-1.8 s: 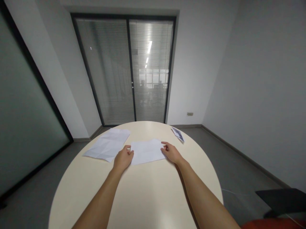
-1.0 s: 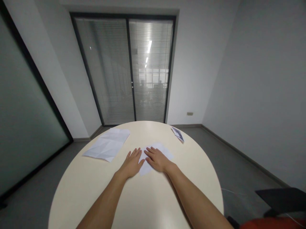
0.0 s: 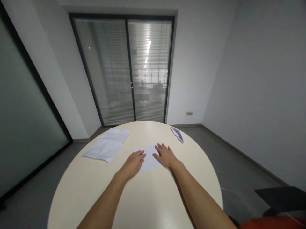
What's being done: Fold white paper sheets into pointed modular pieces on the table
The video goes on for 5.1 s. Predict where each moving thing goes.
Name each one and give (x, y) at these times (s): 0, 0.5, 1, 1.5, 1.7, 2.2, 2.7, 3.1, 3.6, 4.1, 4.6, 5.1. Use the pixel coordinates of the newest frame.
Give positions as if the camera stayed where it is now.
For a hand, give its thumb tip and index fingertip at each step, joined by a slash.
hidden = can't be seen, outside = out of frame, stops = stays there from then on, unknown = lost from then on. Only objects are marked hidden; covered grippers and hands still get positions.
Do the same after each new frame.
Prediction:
white folded paper sheet: (149, 158) (150, 157) (146, 152) (146, 152) (146, 152) (146, 151) (146, 148) (147, 146) (149, 161) (151, 160) (149, 157) (147, 155)
left hand: (143, 160)/(147, 155) (149, 167)/(150, 157) (146, 162)/(145, 154) (146, 162)/(145, 153) (146, 161)/(145, 152) (145, 160)/(145, 153) (136, 149)/(139, 147) (135, 144)/(135, 143) (132, 145)/(135, 143) (147, 162)/(150, 157) (145, 161)/(147, 154) (142, 157)/(142, 152)
right hand: (153, 154)/(155, 146) (155, 153)/(155, 147) (150, 162)/(149, 151) (151, 163)/(148, 153) (151, 163)/(148, 153) (149, 157)/(147, 155) (155, 150)/(153, 149) (159, 142)/(158, 141) (158, 145)/(158, 143) (155, 147)/(155, 144) (153, 153)/(149, 150) (153, 155)/(149, 150)

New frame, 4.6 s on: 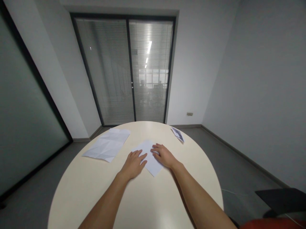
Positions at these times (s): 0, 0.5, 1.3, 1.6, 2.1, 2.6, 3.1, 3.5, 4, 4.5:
white folded paper sheet: (149, 157) (147, 155) (145, 153) (145, 153) (145, 152) stops
left hand: (146, 161)/(147, 154) (143, 158)/(142, 152) (137, 155)/(137, 151) (141, 157)/(141, 151) (140, 158)/(143, 155) stops
right hand: (153, 154)/(150, 151) (153, 155)/(150, 151) (148, 171)/(147, 153) (148, 170)/(147, 153) (152, 161)/(151, 162) (153, 152)/(153, 155) (152, 154)/(152, 152) (153, 153)/(152, 151) (153, 151)/(150, 147) (154, 151)/(152, 148)

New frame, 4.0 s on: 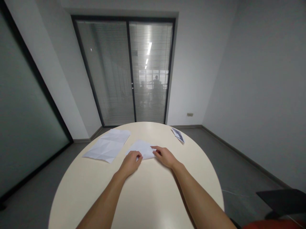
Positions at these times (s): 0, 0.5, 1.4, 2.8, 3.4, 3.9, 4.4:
left hand: (141, 156)/(142, 159) (141, 157)/(142, 158) (145, 159)/(149, 155) (146, 161)/(149, 158) (147, 161)/(150, 157) (146, 162)/(149, 157) (147, 164)/(150, 158)
right hand: (154, 152)/(150, 148) (154, 151)/(152, 149) (149, 156)/(146, 150) (157, 152)/(154, 146) (152, 156)/(152, 148) (158, 152)/(158, 146) (158, 152)/(157, 147)

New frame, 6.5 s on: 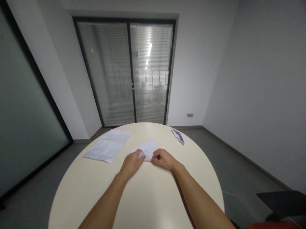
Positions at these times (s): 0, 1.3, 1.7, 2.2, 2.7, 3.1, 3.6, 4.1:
white folded paper sheet: (146, 151) (146, 153) (146, 154) (147, 157) (149, 161) (147, 160) stops
left hand: (144, 156)/(143, 154) (143, 159)/(146, 156) (144, 160)/(146, 156) (146, 164)/(148, 157) (145, 159)/(146, 158) (144, 161)/(146, 155) (148, 165)/(148, 155) (147, 166)/(148, 156)
right hand: (152, 161)/(152, 162) (149, 164)/(147, 155) (151, 164)/(147, 161) (151, 160)/(147, 156) (151, 161)/(149, 158) (150, 164)/(146, 158) (149, 165)/(148, 152) (150, 164)/(146, 155)

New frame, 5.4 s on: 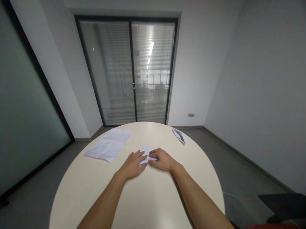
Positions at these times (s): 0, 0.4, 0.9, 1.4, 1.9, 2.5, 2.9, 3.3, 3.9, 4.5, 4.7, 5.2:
left hand: (146, 164)/(148, 156) (146, 164)/(147, 158) (142, 159)/(143, 159) (140, 159)/(142, 155) (140, 159)/(143, 153) (141, 160)/(146, 159) (140, 159)/(146, 159) (143, 160)/(145, 154) (143, 159)/(138, 151) (148, 159)/(148, 154) (147, 158)/(146, 154) (145, 158)/(144, 153)
right hand: (149, 161)/(148, 158) (152, 163)/(150, 159) (154, 158)/(153, 159) (154, 156)/(153, 157) (156, 155)/(153, 152) (162, 153)/(157, 148) (156, 152)/(152, 148) (149, 158)/(147, 151) (152, 157)/(151, 149) (150, 157)/(148, 150) (150, 161)/(147, 156) (150, 161)/(147, 162)

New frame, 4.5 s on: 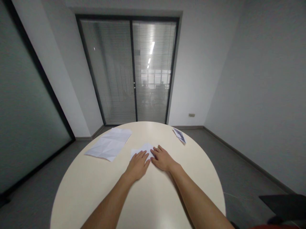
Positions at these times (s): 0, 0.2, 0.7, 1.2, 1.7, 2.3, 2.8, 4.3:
left hand: (149, 160)/(150, 155) (148, 158)/(147, 155) (146, 159)/(146, 153) (145, 162)/(147, 154) (148, 164)/(147, 155) (146, 161)/(150, 158) (144, 157)/(145, 157) (136, 152)/(135, 148)
right hand: (152, 158)/(150, 151) (152, 161)/(149, 156) (151, 162)/(149, 162) (157, 155)/(153, 150) (153, 158)/(151, 156) (153, 161)/(150, 155) (155, 153)/(156, 157) (160, 149)/(159, 149)

